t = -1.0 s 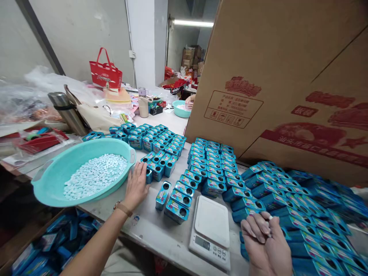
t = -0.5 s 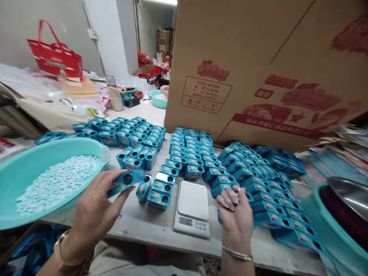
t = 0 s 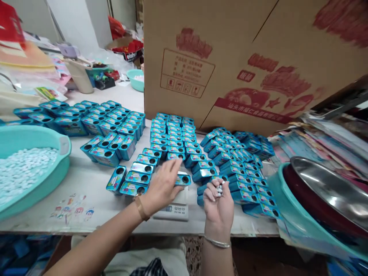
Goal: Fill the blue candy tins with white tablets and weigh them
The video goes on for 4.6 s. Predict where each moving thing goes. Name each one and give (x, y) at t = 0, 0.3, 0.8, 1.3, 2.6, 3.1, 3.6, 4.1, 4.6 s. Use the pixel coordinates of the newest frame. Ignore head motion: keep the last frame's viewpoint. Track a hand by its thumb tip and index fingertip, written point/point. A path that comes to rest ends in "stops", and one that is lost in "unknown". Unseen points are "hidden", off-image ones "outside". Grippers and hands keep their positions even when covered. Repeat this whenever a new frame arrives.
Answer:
handful of white tablets: (219, 189) (213, 183) (211, 170) (212, 173) (199, 170) (199, 170) (208, 168) (210, 171) (216, 174)
left hand: (182, 184)/(185, 162) (145, 177)/(118, 147) (152, 184)/(138, 159) (183, 184)/(187, 161) (186, 185)/(187, 173) (186, 187)/(187, 172) (180, 191)/(181, 163) (164, 209)/(174, 200) (159, 196)/(167, 187)
right hand: (226, 179)/(223, 183) (221, 172)/(218, 175) (218, 162)/(214, 167) (220, 163)/(215, 168) (209, 158)/(203, 162) (209, 159)/(203, 163) (215, 159)/(209, 163) (218, 161)/(213, 166) (222, 164)/(216, 169)

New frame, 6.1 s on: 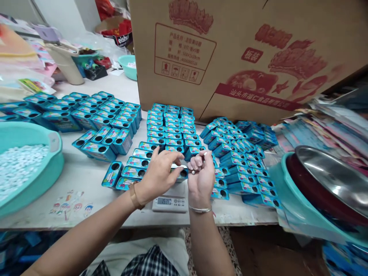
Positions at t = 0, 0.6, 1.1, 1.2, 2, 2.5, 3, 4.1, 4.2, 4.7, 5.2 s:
blue candy tin: (179, 174) (179, 174) (179, 174) (179, 174) (179, 174) (179, 174) (179, 174) (129, 164) (82, 167) (91, 181) (91, 181)
handful of white tablets: (199, 164) (235, 167) (231, 173) (230, 172) (230, 174) (243, 180) (235, 176) (230, 168) (222, 169) (208, 166) (211, 169)
left hand: (182, 167)/(186, 160) (164, 158)/(166, 143) (156, 200)/(168, 190) (155, 197)/(168, 187) (168, 201)/(174, 199) (150, 148)/(151, 147) (182, 174)/(179, 150) (123, 171)/(126, 152) (81, 171)/(79, 152) (82, 161)/(81, 145) (87, 161)/(95, 150)
right hand: (212, 150)/(202, 155) (244, 159)/(238, 163) (238, 166)/(233, 169) (237, 166)/(232, 169) (237, 168)/(232, 172) (251, 176)/(245, 179) (242, 170)/(236, 173) (232, 162)/(230, 167) (224, 162)/(222, 168) (208, 160)/(207, 165) (214, 163)/(211, 168)

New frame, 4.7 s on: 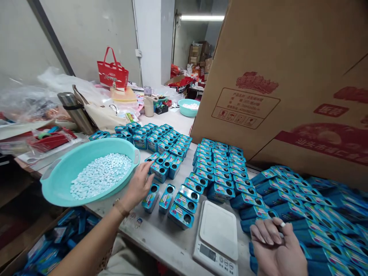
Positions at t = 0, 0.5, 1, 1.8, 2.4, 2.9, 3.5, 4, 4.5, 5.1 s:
blue candy tin: (159, 171) (158, 174) (225, 211) (230, 217) (230, 217) (230, 217) (230, 217) (225, 218) stops
handful of white tablets: (281, 228) (286, 235) (308, 248) (271, 221) (266, 219) (262, 218) (262, 214) hidden hidden hidden
left hand: (154, 175)/(156, 163) (153, 176)/(160, 168) (226, 216)/(229, 202) unknown
right hand: (281, 220)/(279, 226) (290, 227)/(286, 233) (315, 239)/(311, 243) (284, 214)/(278, 211) (273, 208)/(274, 209) (274, 206)/(270, 205) (271, 206)/(268, 203) (284, 210)/(281, 207) (236, 171)/(230, 172) (88, 200)/(99, 183)

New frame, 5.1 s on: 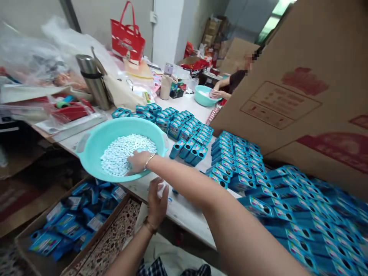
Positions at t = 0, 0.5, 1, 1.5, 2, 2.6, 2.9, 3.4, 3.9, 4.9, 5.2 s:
blue candy tin: (250, 205) (250, 205) (250, 205) (250, 205) (264, 207) (273, 209) (274, 207) (274, 207) (274, 207) (251, 171) (204, 159)
handful of white tablets: hidden (130, 163) (143, 147) (314, 202) (310, 204) (309, 205) (308, 204) (310, 207) (352, 223) (358, 239) (343, 229)
left hand: (166, 187)/(164, 179) (166, 188)/(164, 179) (168, 191)/(166, 185) (229, 208)/(231, 192) (272, 204)/(270, 204) (277, 205)/(275, 206) (291, 211)/(285, 211) (291, 210)/(288, 211) (283, 195)/(281, 193) (255, 177)/(255, 168) (211, 165)/(209, 156)
right hand: (124, 178)/(129, 162) (117, 159)/(121, 165) (143, 132)/(141, 140) (332, 191)/(320, 195) (325, 196)/(312, 199) (323, 196)/(311, 199) (325, 197)/(312, 199) (328, 199)/(314, 201) outside/(359, 218) (364, 231)/(364, 235) (348, 221)/(349, 226)

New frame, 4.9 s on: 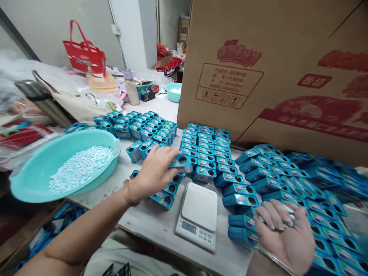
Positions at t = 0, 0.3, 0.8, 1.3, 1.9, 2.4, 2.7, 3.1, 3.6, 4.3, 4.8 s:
blue candy tin: (181, 163) (149, 159) (154, 168) stops
blue candy tin: (160, 153) (160, 153) (160, 150) (167, 145) (209, 196) (209, 200) (208, 199) (209, 197) (209, 197) (212, 195) (239, 196)
handful of white tablets: (289, 217) (274, 208) (255, 201) (272, 214) (277, 213) (277, 214) (278, 214) (275, 207) (265, 205) (245, 207) (225, 200)
left hand: (181, 169)/(182, 159) (152, 164)/(153, 155) (164, 153)/(159, 146) (172, 150)/(173, 141) (218, 198)/(225, 178) (194, 188)/(226, 194) (205, 201)/(213, 193) (211, 205)/(204, 156) (190, 198)/(186, 160) (205, 198)/(208, 187) (225, 189)/(242, 193)
right hand: (294, 206)/(294, 211) (279, 197)/(278, 204) (258, 189)/(260, 196) (280, 201)/(276, 208) (288, 204)/(282, 209) (288, 204)/(284, 208) (290, 202)/(284, 207) (285, 198)/(281, 202) (274, 194)/(272, 199) (253, 197)/(254, 199) (230, 187)/(232, 186)

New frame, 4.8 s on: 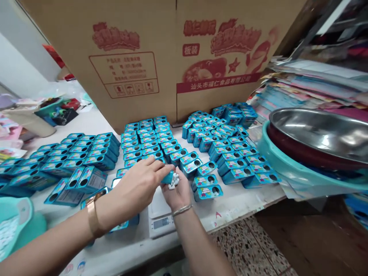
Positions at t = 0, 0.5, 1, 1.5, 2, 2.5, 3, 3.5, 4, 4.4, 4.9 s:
blue candy tin: (167, 176) (166, 172) (155, 173) (158, 183) (154, 190) (148, 192) (148, 192) (156, 185) (166, 175) (158, 176) (156, 189)
handful of white tablets: (174, 181) (172, 180) (170, 179) (187, 176) (198, 176) (192, 177) (192, 176) (191, 182) (179, 181) (180, 183) (197, 179)
left hand: (158, 177)/(175, 170) (156, 176)/(170, 168) (151, 179)/(164, 166) (153, 190)/(156, 167) (152, 198)/(149, 175) (117, 205)/(109, 183) (132, 206)/(126, 183) (156, 189)/(157, 177) (162, 181)/(172, 171) (158, 182)/(164, 170) (156, 195)/(151, 176)
right hand: (175, 167)/(174, 166) (174, 166)/(172, 165) (172, 168)/(170, 167) (190, 162)/(188, 163) (199, 162)/(198, 163) (194, 160)/(192, 162) (194, 161)/(192, 163) (195, 167)/(192, 168) (181, 169)/(178, 166) (183, 170)/(181, 167) (197, 164)/(198, 166)

